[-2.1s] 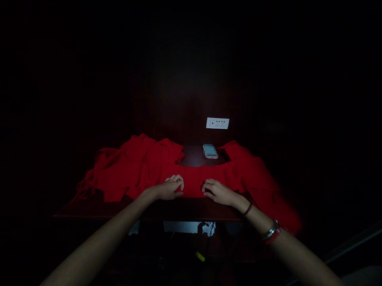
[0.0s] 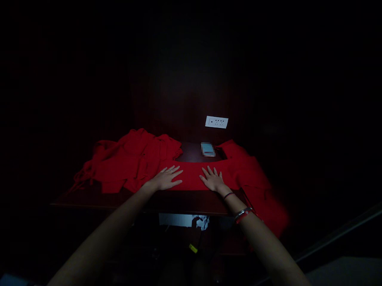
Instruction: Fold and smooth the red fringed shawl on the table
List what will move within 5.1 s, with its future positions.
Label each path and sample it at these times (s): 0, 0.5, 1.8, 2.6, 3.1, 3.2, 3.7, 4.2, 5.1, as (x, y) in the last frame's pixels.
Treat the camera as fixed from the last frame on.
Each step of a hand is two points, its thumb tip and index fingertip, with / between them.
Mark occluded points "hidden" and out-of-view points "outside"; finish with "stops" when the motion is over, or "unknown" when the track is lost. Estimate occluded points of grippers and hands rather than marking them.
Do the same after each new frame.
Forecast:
red fringed shawl: (191, 176) (187, 175) (182, 175) (179, 175) (181, 174) (180, 174) (175, 168) (209, 163) (191, 165)
left hand: (182, 182)/(183, 171) (180, 178)/(180, 169) (175, 168)/(177, 164) (176, 163)/(177, 161) (176, 161)/(177, 163) (175, 160)/(177, 162) (181, 149)/(184, 147) (229, 136)/(232, 134) (212, 179)/(214, 172)

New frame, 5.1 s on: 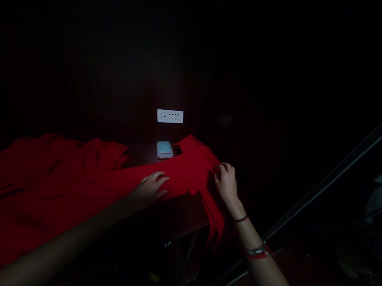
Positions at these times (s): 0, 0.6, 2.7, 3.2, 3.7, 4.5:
red fringed shawl: (134, 179) (128, 191) (124, 197) (122, 190) (114, 190) (115, 195)
left hand: (166, 189)/(169, 178) (91, 200)/(99, 196) (94, 227)/(100, 221) (116, 213)/(139, 208) (138, 202)/(146, 196) (171, 195)/(171, 195)
right hand: (216, 174)/(213, 170) (160, 195)/(160, 193) (173, 196)/(172, 196) (182, 196)/(179, 195) (190, 191)/(183, 183) (199, 183)/(197, 183)

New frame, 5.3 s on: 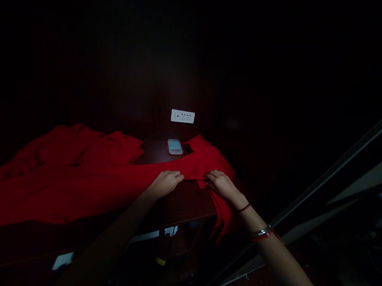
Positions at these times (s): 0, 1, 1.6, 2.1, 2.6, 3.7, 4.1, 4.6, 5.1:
red fringed shawl: (134, 182) (137, 180) (135, 181) (134, 182) (129, 181) (121, 181) (111, 180) (109, 171) (117, 161)
left hand: (180, 181)/(181, 181) (179, 187)/(181, 187) (168, 189)/(174, 191) (184, 189)/(184, 184) (174, 180)/(177, 171) (64, 188)/(76, 178) (83, 176)/(94, 167) (11, 175)/(23, 166) (21, 159)/(19, 152)
right hand: (207, 182)/(204, 177) (217, 173)/(213, 173) (221, 177)/(218, 178) (207, 173)/(203, 173) (195, 174)/(193, 173) (158, 184)/(156, 177) (120, 187)/(117, 183) (145, 166)/(139, 163) (165, 156)/(160, 154)

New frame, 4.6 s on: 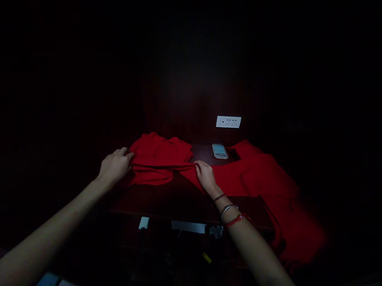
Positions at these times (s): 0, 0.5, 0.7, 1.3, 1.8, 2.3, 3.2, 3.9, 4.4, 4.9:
red fringed shawl: (173, 167) (178, 160) (178, 162) (175, 150) (175, 164) (195, 166) (183, 162) (193, 166) (193, 166) (199, 175)
left hand: (132, 163)/(135, 158) (136, 154)/(135, 150) (135, 160)/(133, 158) (118, 130)/(117, 125) (126, 153)/(124, 152) (189, 175)/(192, 164) (164, 158)/(166, 152) (188, 167)/(189, 167) (188, 168)/(189, 169) (186, 178)/(189, 180)
right hand: (197, 166)/(192, 164) (213, 160)/(209, 157) (220, 159)/(216, 157) (222, 159)/(218, 156) (216, 164)/(212, 162) (207, 163)/(205, 163) (197, 181)/(194, 173) (200, 172)/(199, 169) (202, 171)/(201, 170) (210, 188)/(207, 190)

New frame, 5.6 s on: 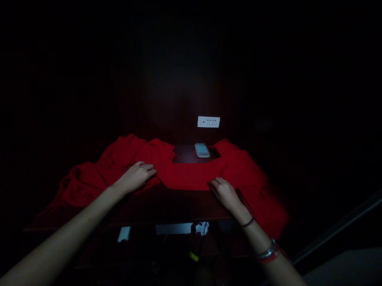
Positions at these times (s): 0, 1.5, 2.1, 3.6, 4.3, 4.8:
red fringed shawl: (179, 176) (174, 169) (171, 169) (165, 171) (165, 174) (164, 177)
left hand: (150, 172)/(155, 174) (164, 169)/(164, 169) (156, 168)/(158, 169) (151, 173)/(154, 170) (106, 180)/(117, 177) (108, 170)/(112, 171)
right hand: (211, 188)/(208, 185) (182, 174)/(182, 168) (182, 174)/(178, 173) (177, 169)/(175, 169) (207, 162)/(202, 159) (210, 170)/(208, 171)

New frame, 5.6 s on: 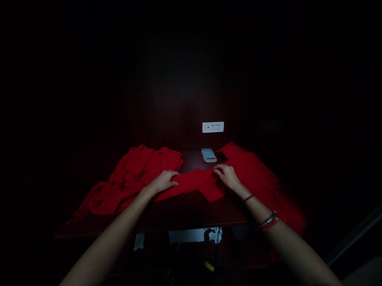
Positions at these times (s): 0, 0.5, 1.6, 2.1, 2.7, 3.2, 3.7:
red fringed shawl: (186, 181) (192, 182) (192, 181) (185, 191) (187, 187) (190, 176) (190, 177)
left hand: (177, 182)/(180, 178) (188, 188)/(191, 179) (189, 185)/(189, 185) (190, 173)/(189, 175) (197, 168)/(197, 169) (196, 153)/(198, 144) (197, 156)/(199, 147)
right hand: (215, 170)/(212, 170) (212, 169)/(209, 168) (214, 172)/(211, 171) (213, 187)/(206, 182) (215, 188)/(207, 180) (225, 173)/(221, 159) (225, 177)/(219, 160)

